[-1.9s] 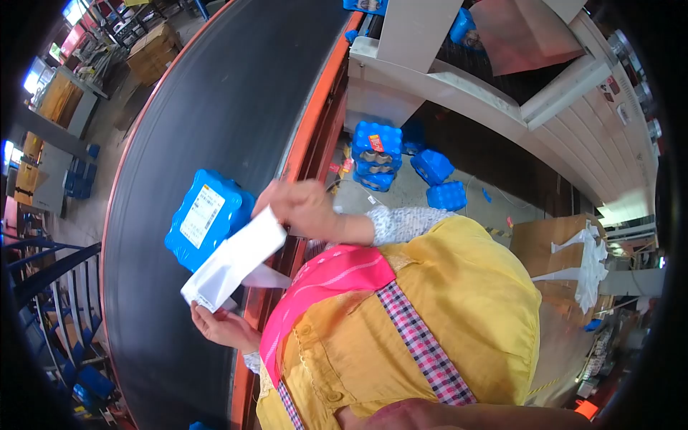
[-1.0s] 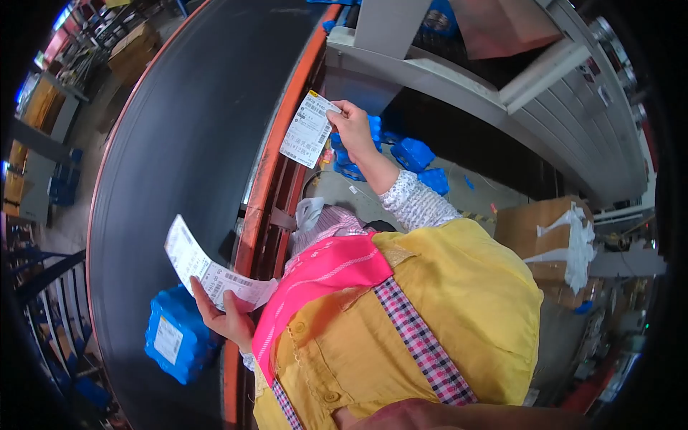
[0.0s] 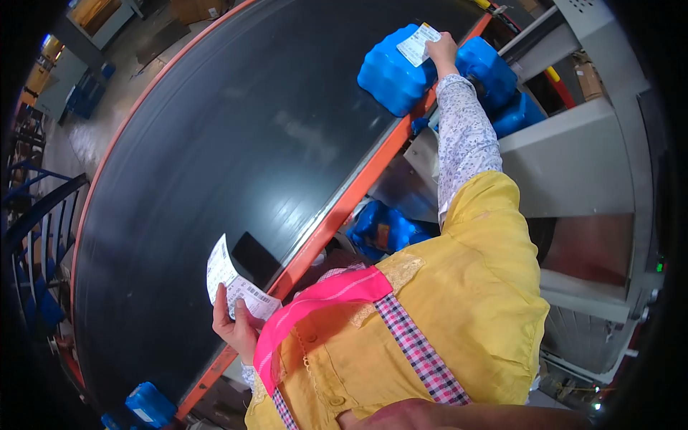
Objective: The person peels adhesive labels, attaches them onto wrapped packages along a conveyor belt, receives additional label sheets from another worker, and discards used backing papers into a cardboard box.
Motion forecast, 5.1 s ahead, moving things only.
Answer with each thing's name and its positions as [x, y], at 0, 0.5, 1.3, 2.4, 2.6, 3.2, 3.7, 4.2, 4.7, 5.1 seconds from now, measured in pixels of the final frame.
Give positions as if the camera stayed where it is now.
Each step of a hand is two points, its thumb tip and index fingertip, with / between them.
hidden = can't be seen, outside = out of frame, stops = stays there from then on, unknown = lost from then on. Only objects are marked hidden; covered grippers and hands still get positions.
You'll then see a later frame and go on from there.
short label strip with white backing: [234, 288] [238, 299] [197, 357] [221, 313] [224, 310] [255, 311] [261, 356] [228, 356] [191, 345] [179, 326]
white shipping label: [418, 45] [392, 93] [202, 382] [202, 382] [202, 382] [202, 382] [202, 382] hidden hidden hidden
white shipping label: [220, 269] [224, 294] outside [419, 50] [409, 53] [252, 363] [252, 363] [252, 363] [252, 363] hidden
white shipping label: hidden hidden hidden [203, 292] [205, 289] [244, 292] [251, 349] [368, 88] [452, 51] [487, 39]
left hand: [239, 298]/[221, 284] [245, 316]/[227, 298] [189, 369]/[193, 358] [235, 332]/[222, 319] [233, 328]/[220, 313] [253, 316]/[225, 292] [260, 355]/[254, 348] [221, 362]/[214, 353] [165, 339]/[154, 337] [151, 313]/[139, 310]
right hand: [428, 40]/[440, 34] [342, 113]/[363, 83] [259, 360]/[255, 357] [431, 45]/[436, 40] [415, 50]/[427, 35] [277, 300]/[259, 281] [260, 346]/[259, 343] [406, 85]/[402, 86] [478, 28]/[480, 27] [472, 45]/[475, 48]

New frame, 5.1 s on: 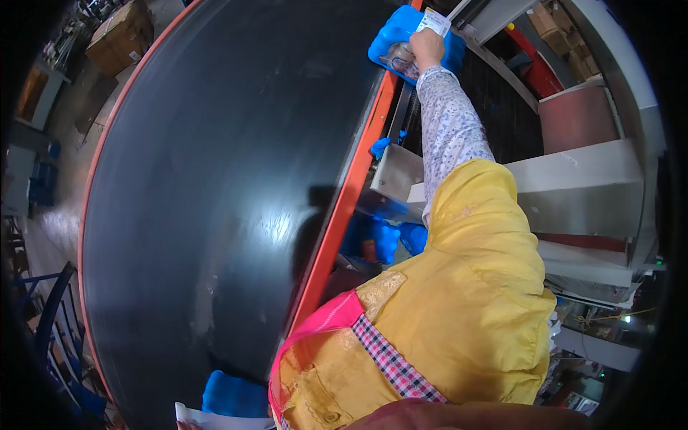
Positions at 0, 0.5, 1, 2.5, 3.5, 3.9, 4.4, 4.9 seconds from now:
white shipping label: [434, 23] [428, 16] [407, 28] hidden hidden hidden hidden hidden
blue shrink-wrapped package: [412, 46] [411, 51] [393, 49] hidden hidden hidden hidden hidden
left hand: [189, 419]/[177, 417] [184, 421]/[171, 418] [184, 411]/[171, 407] [436, 380]/[435, 377] [517, 422]/[516, 422] [524, 393]/[523, 391] [542, 393]/[541, 393] [566, 385]/[566, 384]
right hand: [418, 34]/[422, 35] [413, 26]/[421, 17] [410, 32]/[437, 41] [480, 417]/[479, 413] outside outside [506, 427]/[504, 428] [526, 416]/[525, 416]

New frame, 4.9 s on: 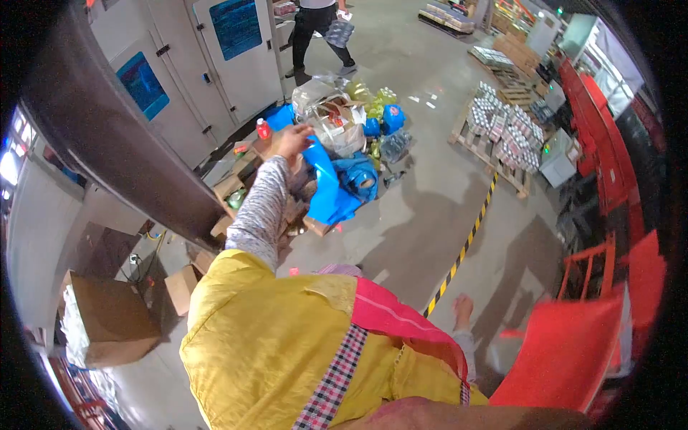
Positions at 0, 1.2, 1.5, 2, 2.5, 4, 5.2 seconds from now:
long folded strip of shipping labels: hidden hidden outside outside outside [447, 14] [188, 293]
left hand: [311, 129]/[313, 126] [405, 17]/[402, 18] outside/[382, 1] outside outside/[373, 1] [447, 40]/[443, 41] [245, 342]/[251, 337]
right hand: [454, 299]/[453, 300] [489, 77]/[488, 77] [473, 68]/[474, 71] [438, 40]/[440, 42] [387, 9]/[383, 11] [430, 32]/[430, 35] [195, 245]/[201, 247]

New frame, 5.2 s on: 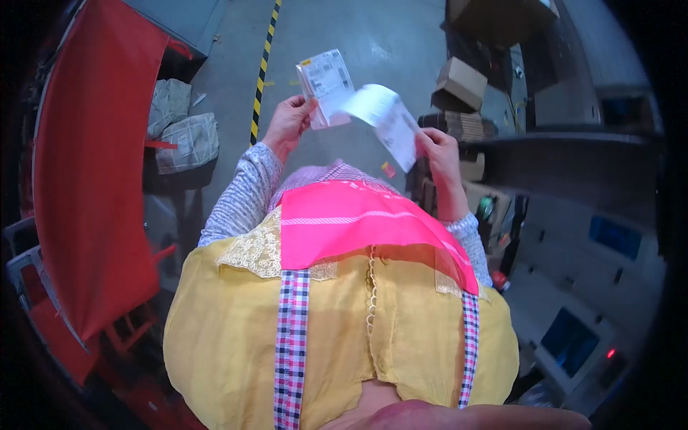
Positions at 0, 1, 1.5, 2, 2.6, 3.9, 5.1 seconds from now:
long folded strip of shipping labels: [360, 102] outside outside hidden hidden hidden hidden
left hand: [316, 96]/[317, 102] outside unknown
right hand: [418, 133]/[413, 136] outside outside outside unknown

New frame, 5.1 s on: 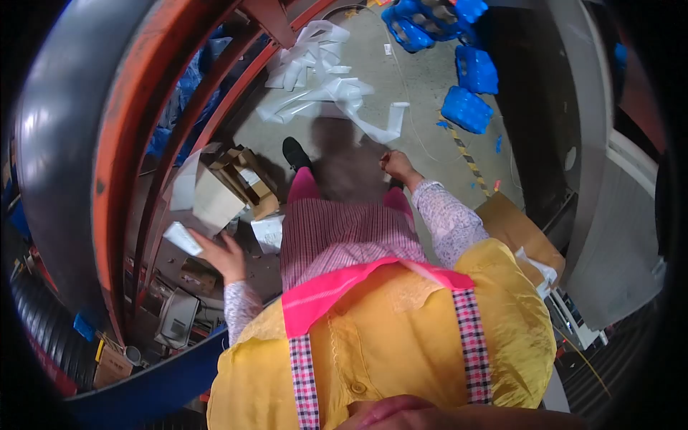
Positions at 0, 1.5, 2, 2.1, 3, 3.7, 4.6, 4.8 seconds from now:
long folded strip of shipping labels: [185, 215] [270, 139] [315, 170] [330, 179] [523, 264] [513, 306] [460, 313] [473, 307]
bunch of white backing paper: [320, 81] [306, 82] [357, 152] [399, 164] [513, 305] [524, 316] stops
left hand: [223, 232]/[189, 228] [289, 154]/[273, 150] [319, 182]/[309, 164] [333, 191]/[325, 170] [515, 272]/[529, 258] [518, 300]/[529, 286] [475, 309]/[477, 301] [490, 302]/[489, 294]
right hand: [381, 163]/[383, 161] [299, 80]/[296, 76] [372, 164]/[371, 155] [414, 168]/[412, 157] [510, 296]/[510, 295] [559, 287]/[565, 282] [495, 278]/[499, 270] [486, 291]/[487, 288]

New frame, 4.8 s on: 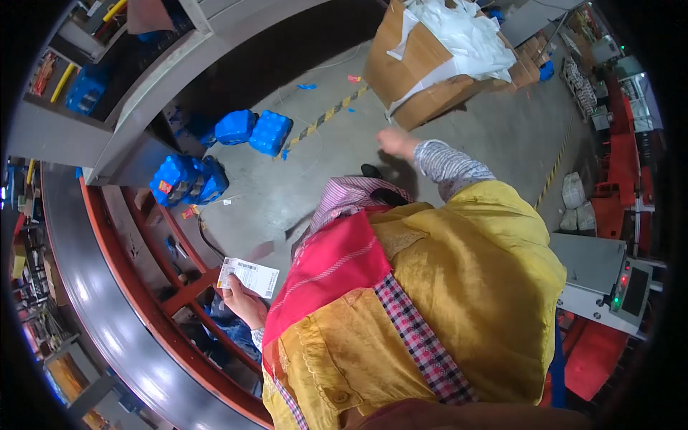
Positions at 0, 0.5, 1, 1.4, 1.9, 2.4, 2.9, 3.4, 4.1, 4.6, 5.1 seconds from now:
long folded strip of shipping labels: [249, 277] [355, 165] [396, 104] [404, 95] [396, 112] [346, 211] [295, 346] [243, 371] [154, 367] [155, 376] [141, 352]
long white backing paper strip: [424, 84] [418, 88] [375, 21] [475, 8] [447, 37] hidden hidden hidden hidden hidden hidden
white shipping label: hidden hidden hidden hidden [393, 111] [344, 210] [237, 289] [173, 280] [134, 302] [135, 323] [131, 302]
left hand: [230, 277]/[232, 271] [341, 163]/[342, 161] [383, 98]/[384, 99] [394, 90]/[394, 91] [387, 109]/[386, 110] [332, 213]/[334, 210] [305, 366]/[289, 371] [238, 381]/[230, 386] [153, 370]/[145, 365] [154, 381]/[149, 376] [141, 359]/[139, 353]
right hand: [382, 148]/[382, 143] [432, 70]/[431, 65] [461, 17]/[460, 17] [466, 49]/[465, 48] [456, 26]/[453, 28] [342, 205]/[331, 203] [224, 260]/[218, 260] [169, 260]/[164, 260] [133, 293]/[130, 293] [135, 314]/[132, 313] [133, 293]/[130, 293]

